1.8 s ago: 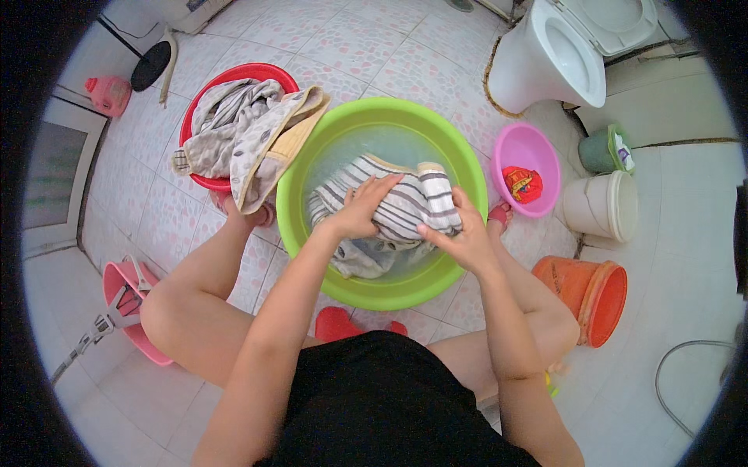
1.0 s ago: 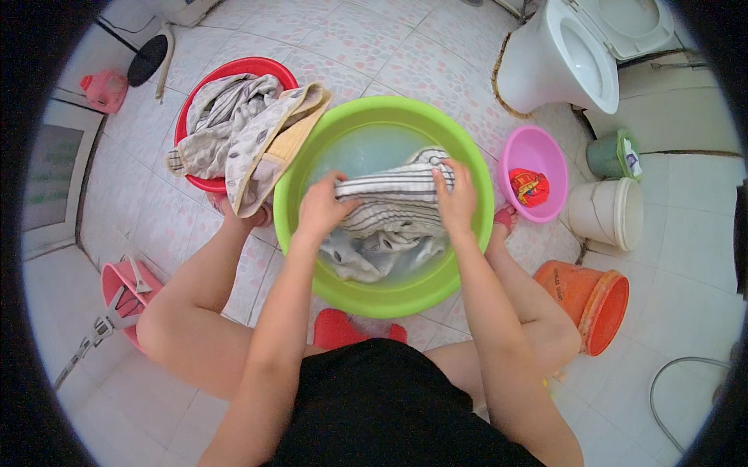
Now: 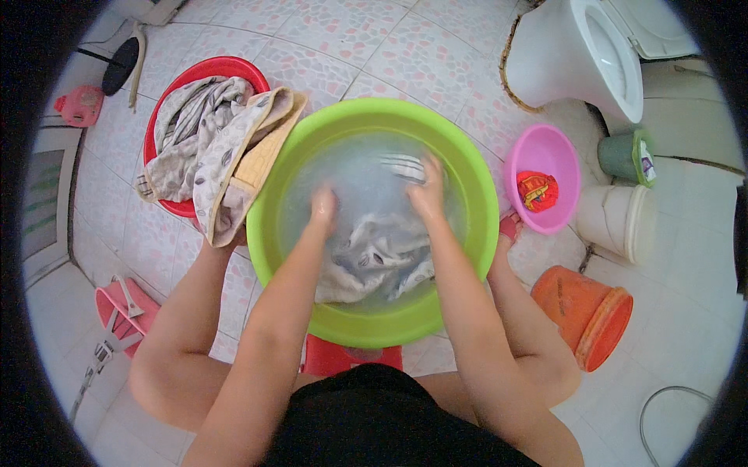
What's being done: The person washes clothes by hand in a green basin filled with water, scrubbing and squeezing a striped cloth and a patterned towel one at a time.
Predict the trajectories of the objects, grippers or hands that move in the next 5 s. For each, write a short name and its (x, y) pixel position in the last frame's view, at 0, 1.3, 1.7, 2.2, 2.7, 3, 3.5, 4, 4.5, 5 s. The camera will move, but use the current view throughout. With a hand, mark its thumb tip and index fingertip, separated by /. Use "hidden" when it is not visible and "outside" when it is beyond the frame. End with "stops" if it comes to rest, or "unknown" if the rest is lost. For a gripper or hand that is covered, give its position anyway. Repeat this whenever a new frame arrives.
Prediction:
striped and leaf-patterned cloth with yellow trim: (380, 233) (374, 226) (376, 226) (382, 239) (387, 232) (367, 240) (380, 265) (386, 251) (370, 258) (382, 214)
left hand: (329, 180)/(334, 181) (350, 218)/(338, 188) (355, 217)/(343, 188) (361, 191)/(353, 172) (331, 190)/(366, 196) (321, 213)/(325, 243) (352, 230)/(356, 237) (360, 246)/(361, 240) (361, 227)/(380, 201) (329, 166)/(318, 154)
right hand: (410, 182)/(420, 151) (383, 221)/(407, 185) (379, 214)/(400, 184) (407, 196)/(415, 181) (326, 269)/(340, 266) (317, 287)/(325, 285) (420, 268)/(422, 254) (370, 257)/(393, 240) (379, 292)/(383, 273) (425, 198)/(444, 173)

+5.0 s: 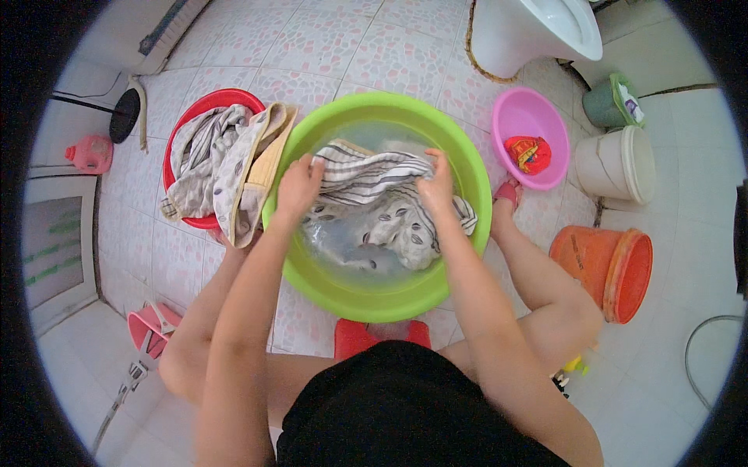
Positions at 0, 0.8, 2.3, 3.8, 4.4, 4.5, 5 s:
striped and leaf-patterned cloth with yellow trim: (380, 198) (390, 228) (371, 211) (374, 234) (389, 248) stops
left hand: (324, 164)/(313, 157) (328, 168)/(342, 177) (352, 208)/(328, 183) (350, 195)/(364, 186) (349, 201)/(367, 200) (367, 204)/(384, 203) (341, 212)/(356, 208)
right hand: (416, 178)/(429, 152) (391, 186)/(396, 166) (378, 200)/(399, 176) (345, 218)/(356, 211) (340, 246)/(351, 242) (382, 198)/(389, 206) (324, 260)/(331, 256)

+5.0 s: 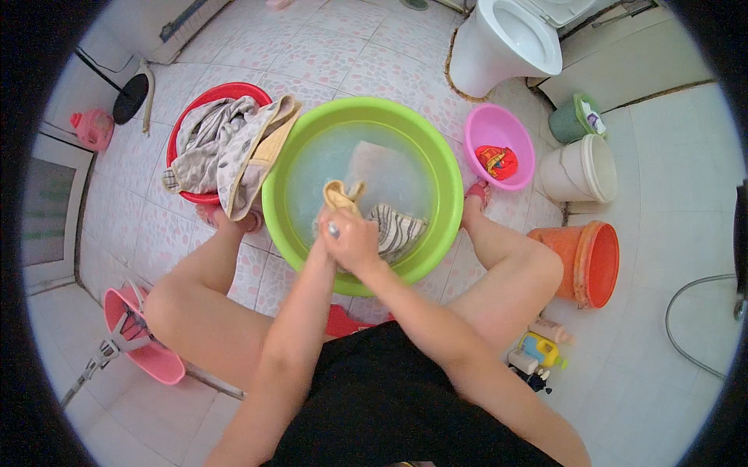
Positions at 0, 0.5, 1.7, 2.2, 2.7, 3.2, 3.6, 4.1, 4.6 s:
striped and leaf-patterned cloth with yellow trim: (376, 224) (370, 204) (378, 221) (390, 193) (365, 159) (374, 142) (367, 159) (369, 193) (381, 204)
left hand: (338, 192)/(351, 191) (330, 175)/(323, 172) (356, 208)/(344, 174) (390, 205)/(377, 123) (370, 137)/(368, 106) (401, 113)/(388, 91) (325, 75)/(362, 107) (374, 217)/(378, 208) (348, 179)/(375, 151)
right hand: (323, 223)/(329, 222) (406, 167)/(413, 160) (381, 196)/(386, 196) (406, 170)/(424, 159) (394, 103)/(397, 71) (357, 164)/(358, 126) (377, 164)/(383, 124) (387, 186)/(372, 166) (373, 196)/(377, 187)

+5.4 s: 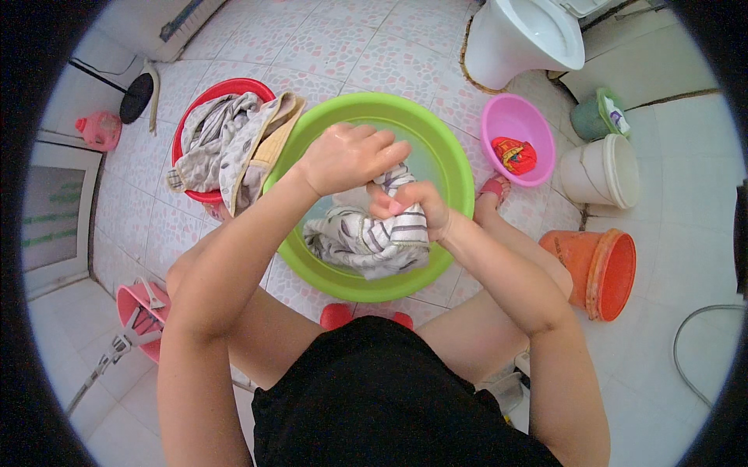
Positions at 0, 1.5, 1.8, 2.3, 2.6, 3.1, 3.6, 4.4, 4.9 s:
striped and leaf-patterned cloth with yellow trim: (380, 231) (384, 205) (389, 198) (375, 196) (365, 195) (356, 194) (396, 204) (380, 207) (368, 216)
left hand: (379, 163)/(396, 149) (406, 132)/(411, 154) (408, 149)/(410, 168) (398, 130)/(430, 144) (402, 139)/(417, 153) (415, 176)/(412, 182) (320, 137)/(350, 116) (109, 201)/(84, 143) unknown
right hand: (393, 206)/(389, 203) (402, 132)/(397, 134) (428, 124)/(428, 125) (408, 152)/(389, 136) (412, 141)/(380, 150) (405, 143)/(378, 159) (448, 132)/(428, 142) (428, 141)/(415, 153) (378, 178)/(386, 182)

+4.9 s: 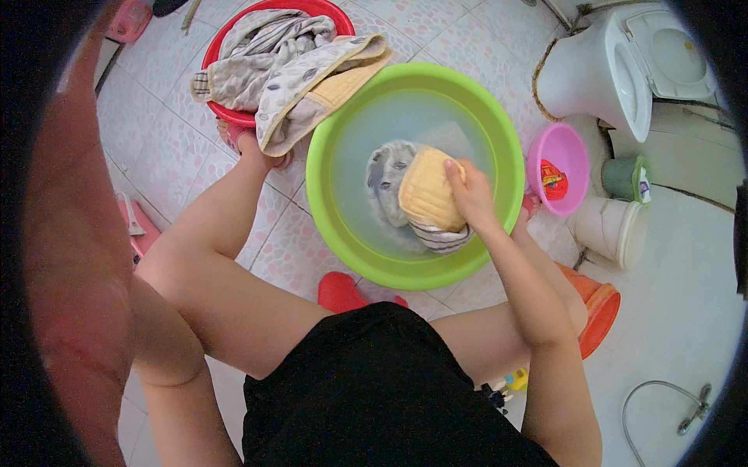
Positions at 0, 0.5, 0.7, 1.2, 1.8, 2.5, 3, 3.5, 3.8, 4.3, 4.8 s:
right hand: (449, 164)/(449, 168) (407, 151)/(423, 142) (362, 136)/(375, 129) (345, 117)/(347, 130) (385, 121)/(387, 132) (561, 52)/(561, 65) (535, 84)/(551, 74) (524, 115)/(532, 106) (552, 92)/(536, 77) (589, 129)/(548, 88) (543, 152)/(493, 130)

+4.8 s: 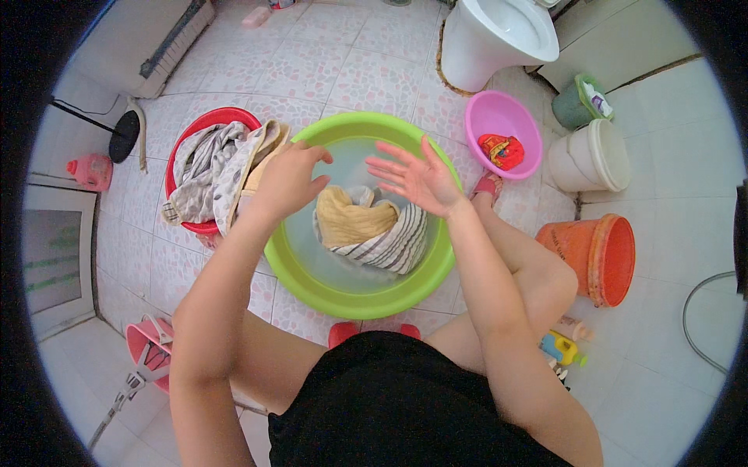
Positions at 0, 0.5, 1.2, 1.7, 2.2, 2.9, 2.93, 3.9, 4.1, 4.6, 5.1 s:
striped and leaf-patterned cloth with yellow trim: (367, 229) (367, 229) (367, 229) (367, 229) (369, 230) (373, 233) (372, 231) (383, 227) (383, 226) (364, 212) (373, 232)
left hand: (324, 177)/(326, 160) (315, 176)/(315, 177) (353, 64)/(347, 66) (325, 152)/(334, 138) (337, 250)/(348, 226) (333, 215)/(329, 198) (337, 210)/(333, 193) (341, 222)/(348, 194) (352, 220)/(356, 184) (314, 213)/(314, 199) (348, 215)/(334, 207)
right hand: (428, 136)/(380, 146) (449, 102)/(405, 98) (420, 62)/(385, 73) (439, 94)/(410, 100) (397, 247)/(400, 204) (421, 232)/(423, 206) (424, 233)/(425, 200) (397, 230)/(388, 195) (401, 232)/(400, 208) (394, 167)/(415, 149) (369, 211)/(390, 185)

